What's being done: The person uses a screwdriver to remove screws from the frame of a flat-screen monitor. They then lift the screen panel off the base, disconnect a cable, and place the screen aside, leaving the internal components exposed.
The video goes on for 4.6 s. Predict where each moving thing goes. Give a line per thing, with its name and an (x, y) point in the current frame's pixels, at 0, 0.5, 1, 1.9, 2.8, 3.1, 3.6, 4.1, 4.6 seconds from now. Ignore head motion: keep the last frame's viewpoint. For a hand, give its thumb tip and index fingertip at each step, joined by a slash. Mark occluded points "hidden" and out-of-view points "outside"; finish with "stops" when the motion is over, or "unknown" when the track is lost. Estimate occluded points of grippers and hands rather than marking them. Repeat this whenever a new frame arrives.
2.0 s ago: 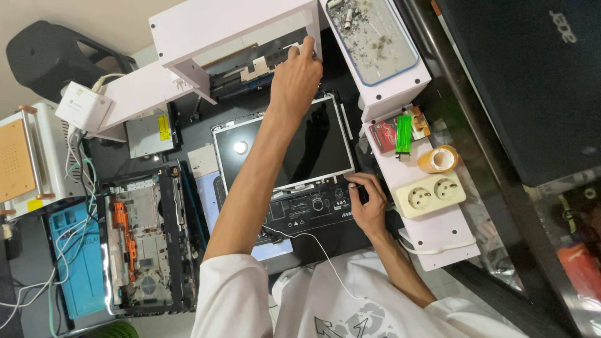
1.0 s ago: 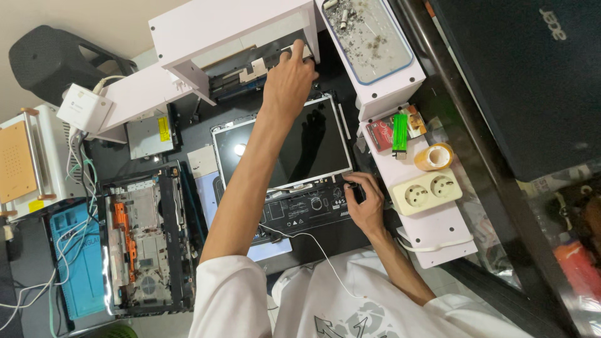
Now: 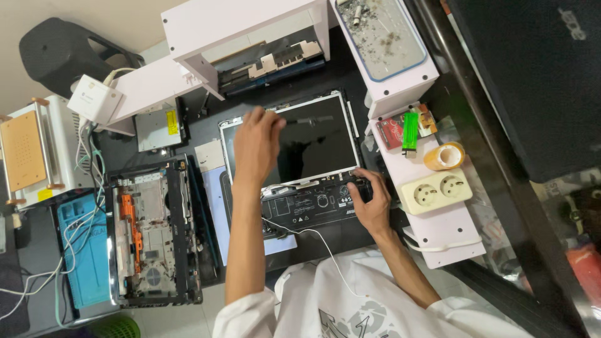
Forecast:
black screwdriver: (302, 122) hidden hidden (210, 219) (216, 221) stops
thin metal hinge bracket: (353, 130) (353, 130) (353, 130) (353, 130) (350, 131) (348, 132) (346, 133) (345, 136) (341, 137)
thin metal hinge bracket: (225, 160) (225, 160) (225, 160) (225, 160) (225, 160) (225, 160) (225, 164) (222, 177) (198, 195)
left hand: (282, 121)/(277, 121) (260, 207)/(261, 205) (255, 218)/(255, 217) (213, 228)/(210, 229) (240, 211)/(226, 203) (237, 211)/(233, 202) (230, 209)/(222, 202) (216, 203)/(215, 198) (247, 205)/(242, 198)
right hand: (352, 183)/(358, 170) (325, 190)/(326, 180) (312, 194)/(308, 190) (333, 182)/(334, 164) (350, 182)/(352, 172) (351, 181)/(351, 172) (349, 181)/(350, 174) (346, 186)/(344, 179) (348, 187)/(344, 180)

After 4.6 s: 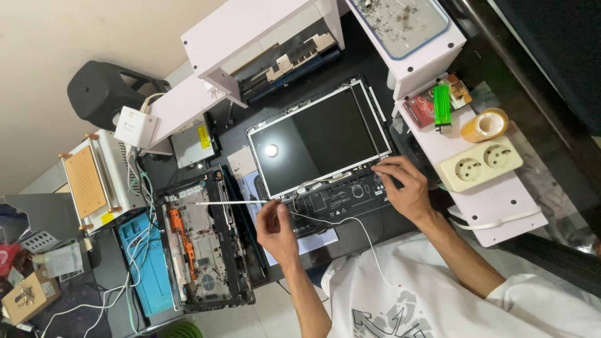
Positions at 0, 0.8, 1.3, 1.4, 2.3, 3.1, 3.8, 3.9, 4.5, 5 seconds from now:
thin metal hinge bracket: (366, 124) (337, 150) (333, 153) (334, 153) (321, 161) (223, 222) (200, 232) (200, 228) (200, 228) hidden
thin metal hinge bracket: (235, 203) (320, 146) (322, 151) (325, 151) (293, 166) (219, 223) (198, 234) (196, 231) (198, 231) hidden
left hand: (282, 205)/(276, 200) (336, 205)/(344, 197) (338, 211)/(339, 204) (338, 209)/(337, 203) (322, 205)/(327, 201) (251, 243)/(256, 239) (204, 267)/(203, 266) (204, 268)/(201, 266) (259, 218)/(253, 207) (318, 189)/(315, 183)
right hand: (381, 173)/(376, 166) (355, 194)/(343, 188) (346, 199)/(336, 192) (344, 200)/(335, 193) (335, 227)/(326, 222) (296, 264)/(285, 256) (346, 179)/(340, 173) (347, 177)/(342, 172) (356, 184)/(352, 165) (354, 183)/(351, 173)

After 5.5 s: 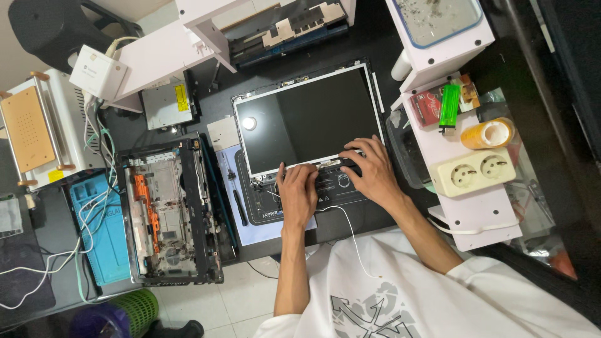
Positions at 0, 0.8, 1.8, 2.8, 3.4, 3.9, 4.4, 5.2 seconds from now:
left hand: (312, 173)/(315, 171) (315, 171)/(316, 171) (262, 170)/(247, 162) (248, 167)/(237, 163) (239, 167)/(228, 159) (248, 165)/(243, 159) (241, 165)/(232, 157) (236, 165)/(233, 158)
right hand: (344, 170)/(343, 156) (337, 174)/(338, 160) (367, 142)/(385, 114) (374, 134)/(390, 110) (376, 128)/(387, 106) (370, 130)/(376, 112) (370, 135)/(379, 111) (380, 132)/(376, 117)

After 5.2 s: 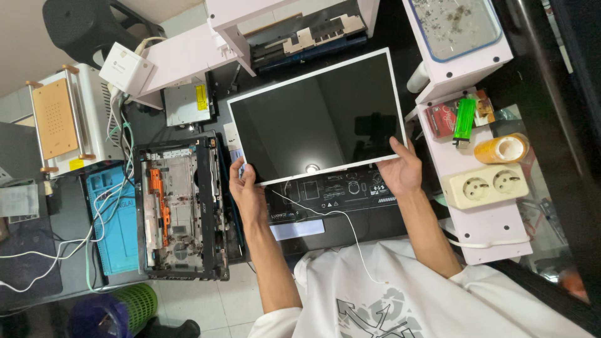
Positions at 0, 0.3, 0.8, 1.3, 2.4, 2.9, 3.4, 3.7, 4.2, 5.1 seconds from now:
silver-edged LCD screen panel: (319, 118) (309, 128) (303, 133) (233, 164) (165, 210) (165, 211) (173, 204) stops
thin white antenna wire: (343, 213) (343, 213) (343, 213) (343, 213) (343, 213) (343, 213) (343, 213) (335, 217) (335, 219) (305, 208)
left hand: (249, 164)/(247, 158) (240, 169)/(243, 160) (232, 182)/(239, 174) (195, 247)/(197, 234) (186, 275)/(186, 276) (187, 273)/(182, 280) (252, 207)/(248, 196) (270, 197)/(268, 191) (266, 193)/(261, 187) (240, 185)/(241, 183)
right hand: (393, 141)/(389, 126) (382, 143)/(377, 129) (379, 126)/(375, 133) (300, 129)/(298, 120) (172, 152)/(167, 139) (193, 147)/(186, 130) (301, 176)/(294, 163) (308, 171)/(311, 167) (307, 179)/(311, 169) (309, 181)/(310, 171)

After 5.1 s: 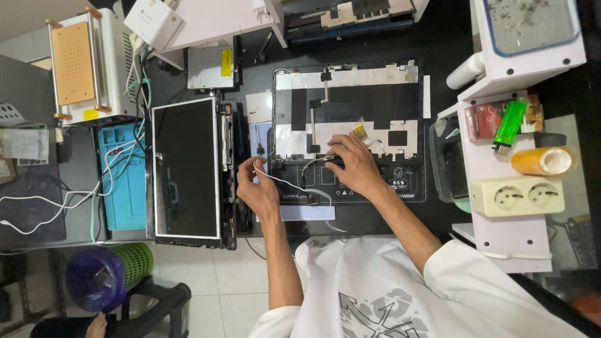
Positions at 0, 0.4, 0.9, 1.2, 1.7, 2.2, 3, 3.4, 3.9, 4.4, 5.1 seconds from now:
thin white antenna wire: (319, 193) (310, 209) (313, 191) (316, 197) (336, 207) (355, 201) stops
left hand: (258, 160)/(258, 158) (284, 156)/(287, 152) (317, 175)/(320, 171) (318, 187)/(317, 183) (281, 189)/(287, 169) (405, 186)/(398, 176) (408, 159)/(410, 159) (408, 152)/(409, 152) (402, 167)/(413, 160) (429, 161)/(431, 157) (421, 140)/(422, 145)
right hand: (328, 166)/(331, 157) (327, 167)/(331, 158) (329, 167)/(332, 157) (328, 167)/(332, 157) (358, 164)/(359, 153) (420, 174)/(429, 158) (421, 173)/(427, 164) (421, 173)/(426, 165) (424, 173)/(428, 166) stops

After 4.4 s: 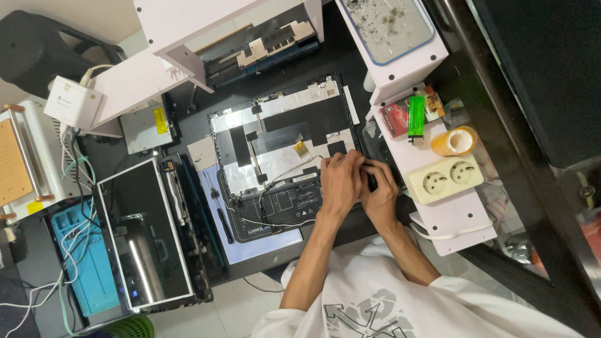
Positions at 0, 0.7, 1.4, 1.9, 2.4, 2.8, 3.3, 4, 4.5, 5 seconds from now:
thin white antenna wire: (296, 225) (296, 225) (296, 225) (296, 225) (296, 225) (296, 225) (292, 222) (276, 188) (258, 219) (277, 183)
thin black antenna wire: hidden (322, 172) (287, 149) (257, 115) (237, 125) (249, 116) stops
left hand: (360, 163)/(361, 160) (346, 147)/(350, 151) (307, 135)/(314, 130) (213, 106)/(222, 104) (211, 127)/(211, 128) (237, 159)/(237, 154) (231, 201)/(233, 193) (252, 202)/(254, 196) (220, 228)/(220, 226) (258, 203)/(257, 196)
right hand: (364, 173)/(365, 167) (366, 173)/(365, 165) (365, 173)/(364, 165) (365, 173)/(364, 165) (367, 175)/(365, 163) (349, 183)/(347, 175) (307, 216)/(307, 212) (327, 159)/(328, 167) (306, 189)/(313, 195) (327, 132)/(325, 139)

